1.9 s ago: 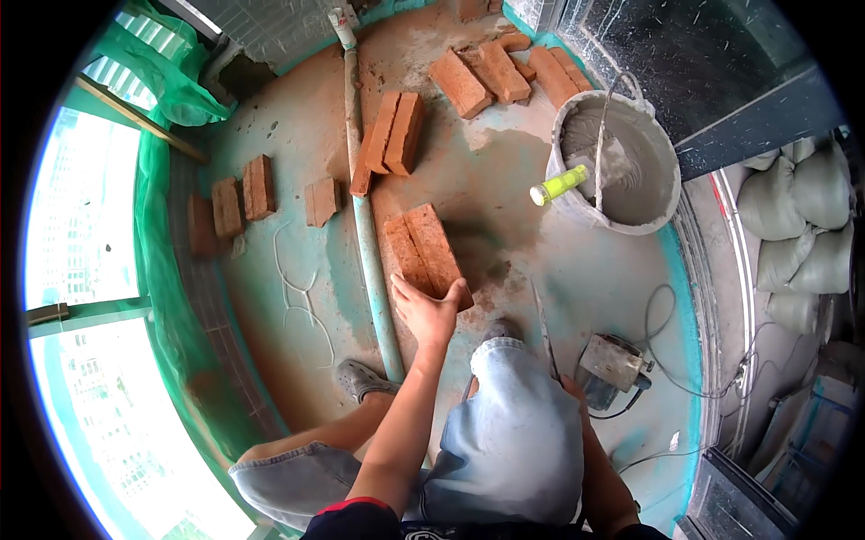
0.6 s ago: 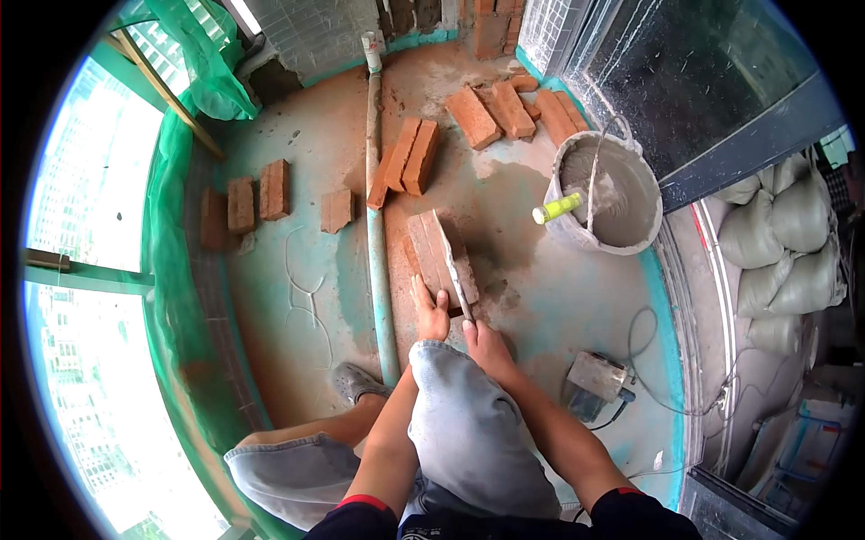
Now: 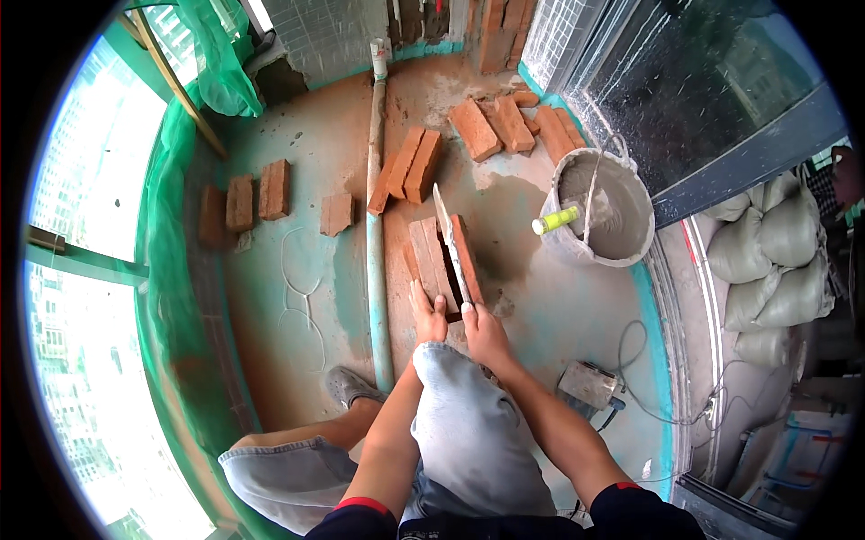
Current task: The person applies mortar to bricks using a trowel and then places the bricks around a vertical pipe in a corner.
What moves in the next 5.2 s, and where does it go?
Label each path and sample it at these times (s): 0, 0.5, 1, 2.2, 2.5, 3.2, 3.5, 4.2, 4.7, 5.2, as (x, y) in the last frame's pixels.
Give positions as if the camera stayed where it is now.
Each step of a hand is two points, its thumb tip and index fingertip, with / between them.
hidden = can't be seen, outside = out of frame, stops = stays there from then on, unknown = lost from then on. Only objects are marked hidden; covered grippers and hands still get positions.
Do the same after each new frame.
steel brick trowel: (450, 243) (543, 352) (556, 364) (537, 353) (506, 319) (486, 292) (456, 266) (447, 306) (441, 296) (538, 341)
red brick, split lengthwise: (428, 262) (424, 254) (419, 250) (515, 132) stops
red brick, split lengthwise: hidden hidden (456, 283) (435, 276) (434, 268) (424, 278) (431, 285) (436, 310) (437, 307) (408, 321)
left hand: (441, 297)/(415, 280) (454, 288)/(411, 269) (448, 275)/(429, 262) (457, 306)/(409, 295) (470, 307)/(411, 293) (403, 303)/(429, 283) (405, 308)/(442, 293) (427, 315)/(415, 304) (426, 314)/(417, 305) (392, 315)/(403, 305)
right hand: (469, 305)/(471, 314) (541, 402)/(543, 410) (570, 403)/(572, 392) (549, 402)/(554, 409) (530, 389)/(533, 393) (514, 359)/(514, 373) (492, 334)/(491, 347) (485, 349)/(499, 354) (481, 336)/(495, 342) (542, 398)/(544, 408)

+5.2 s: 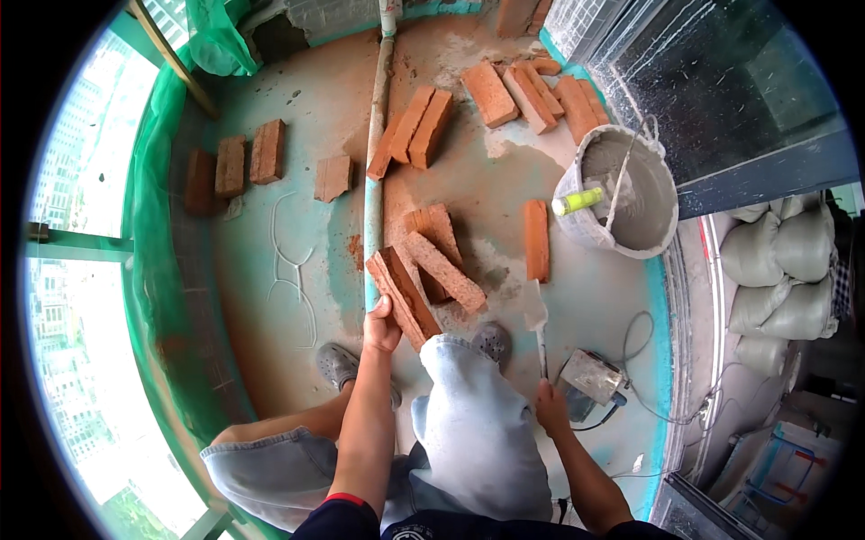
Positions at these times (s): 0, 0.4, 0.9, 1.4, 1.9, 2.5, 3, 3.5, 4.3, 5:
steel brick trowel: (539, 327) (538, 353) (534, 348) (532, 355) (529, 350) (532, 349) (525, 320) (505, 305) (445, 256) (442, 261)
red brick, split lengthwise: (403, 297) (414, 233) (482, 167) stops
rough red brick strip: (445, 270) (445, 270) (445, 274) (451, 277) (423, 249) (359, 158) stops
red brick, split lengthwise: (432, 229) (432, 229) (432, 229) (432, 229) (432, 229) (432, 229) (433, 240) (418, 265) (424, 265) (427, 264)
left hand: (385, 293)/(397, 283) (401, 216)/(422, 210) (436, 255)/(393, 259) (462, 282)/(444, 274) (434, 259)/(423, 242) (421, 229)/(397, 218) (453, 277)/(405, 263) (412, 282)/(400, 267) (426, 294)/(414, 270) (431, 291)/(419, 267)
right hand: (540, 387)/(540, 397) (529, 416)/(532, 420) (525, 406)/(523, 415) (527, 409)/(519, 428) (521, 412)/(519, 415) (526, 414)/(524, 415) (532, 392)/(525, 399) (518, 366)/(516, 381) (467, 322)/(475, 325) (458, 306)/(469, 314)

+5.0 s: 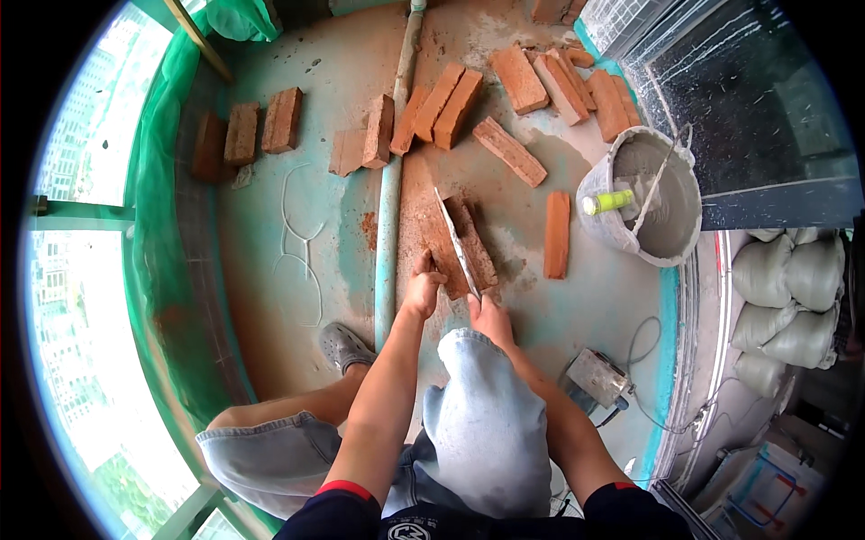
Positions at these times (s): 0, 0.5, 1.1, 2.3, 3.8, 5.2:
steel brick trowel: (457, 246) (543, 314) (550, 348) (546, 340) (514, 269) (504, 266)
red brick, split lengthwise: (441, 247) (432, 235) (429, 210) (528, 135) stops
rough red brick strip: (472, 243) (472, 243) (472, 243) (391, 163) (388, 130) (388, 130)
red brick, split lengthwise: hidden hidden hidden (452, 244) (481, 236) (491, 244)
left hand: (443, 277)/(431, 249) (466, 267)/(418, 251) (448, 229)/(442, 224) (409, 195)/(390, 190) (476, 288)/(451, 256) (479, 304)/(472, 274)
right hand: (470, 294)/(480, 303) (542, 368)/(542, 379) (541, 396)/(535, 413) (532, 401)/(523, 399) (524, 329)/(521, 337) (510, 325)/(515, 334)

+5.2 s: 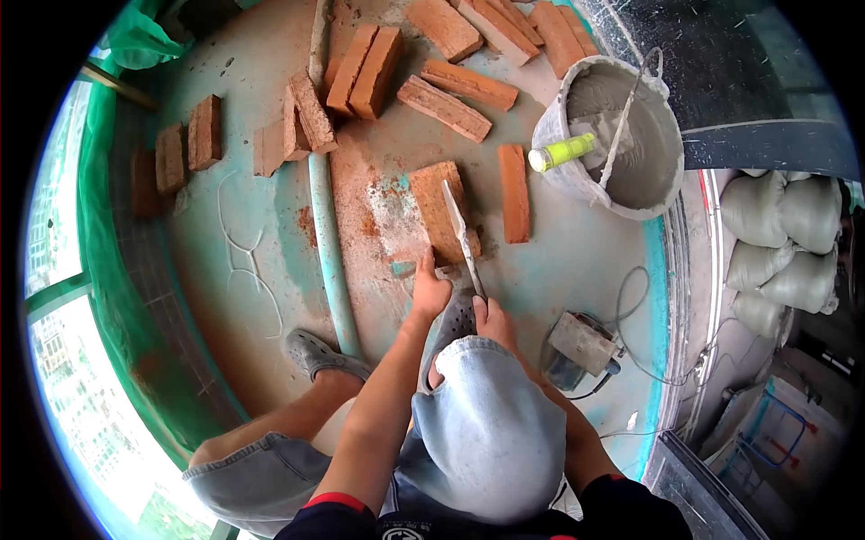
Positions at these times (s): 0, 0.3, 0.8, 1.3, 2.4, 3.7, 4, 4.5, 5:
steel brick trowel: (462, 236) (470, 254) (458, 211) (521, 257) (556, 267) stops
red brick, split lengthwise: (445, 213) (445, 213) (447, 212) (431, 217) (406, 226) (407, 249) stops
longer broken brick piece: hidden hidden hidden (469, 227) (471, 216) (452, 261) (445, 266) (298, 492) (292, 377)
small broken brick piece: hidden hidden hidden (451, 180) (451, 180) (407, 176) (219, 78) (120, 421) (211, 312)
left hand: (441, 281)/(430, 248) (445, 280)/(432, 246) (449, 281)/(432, 246) (449, 264)/(416, 239) (418, 239)/(411, 232) (428, 215)/(400, 154) (65, 191)/(302, 10) (128, 489)/(123, 386) (186, 337)/(227, 307)
right hand: (478, 301)/(485, 309) (480, 311)/(489, 318) (472, 269)/(479, 276) (517, 329)/(512, 343) (465, 239)/(488, 227) (472, 286)/(448, 272) (467, 387)/(524, 227) (374, 514)/outside (453, 386)/(513, 269)

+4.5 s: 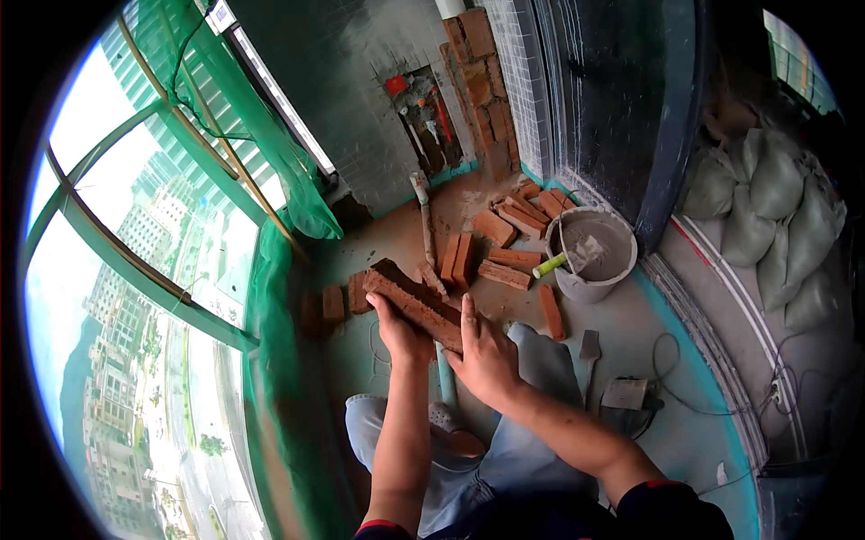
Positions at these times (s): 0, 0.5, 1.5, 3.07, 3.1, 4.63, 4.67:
steel brick trowel: (589, 359) (589, 359) (614, 387) hidden hidden (459, 160) (449, 149)
longer broken brick piece: (430, 313) (423, 360) (440, 362) (421, 402) (414, 398) hidden hidden
small broken brick piece: (385, 281) (396, 315) (451, 325) (435, 342) (429, 336) hidden hidden
left hand: (368, 296)/(395, 273) (381, 324)/(404, 317) (427, 337)/(456, 346) (406, 365)/(438, 369) (401, 361)/(433, 363) (275, 245)/(294, 257) (275, 240)/(294, 253)
right hand: (450, 353)/(471, 296) (486, 311)/(507, 285) (604, 407)/(615, 404) (626, 275)/(629, 290) (623, 274)/(623, 288) (420, 184)/(410, 196) (413, 169)/(406, 179)

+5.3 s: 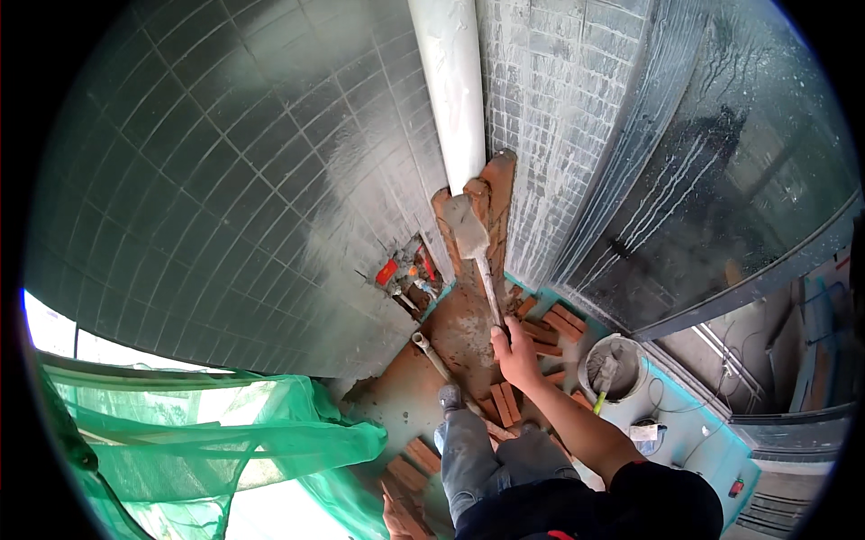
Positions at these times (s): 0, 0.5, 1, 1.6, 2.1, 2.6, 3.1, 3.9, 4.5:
steel brick trowel: (477, 254) (454, 233) (458, 234) (484, 330) (560, 434) (591, 421) (580, 386) (610, 372) (610, 377)
longer broken brick piece: (409, 518) (357, 462) (362, 417) (444, 360) (538, 426) (561, 432) (564, 412) (560, 374) (571, 361)
small broken brick piece: hidden (349, 404) (361, 354) (444, 300) (520, 347) (566, 329) stops
left hand: (384, 492)/(399, 479) (338, 426)/(366, 432) (352, 378)/(374, 386) (431, 314)/(445, 323) (512, 356)/(509, 368) (534, 363)/(523, 373) (560, 400)/(559, 417) (558, 368)/(558, 369) (567, 362)/(568, 356)
right hand: (494, 330)/(495, 336) (457, 273)/(465, 272) (462, 284)/(469, 282) (451, 377)/(451, 381) (538, 440)/(540, 446) (562, 441)/(564, 444) (587, 418)/(589, 413) (615, 382)/(612, 394) (617, 407)/(609, 418)

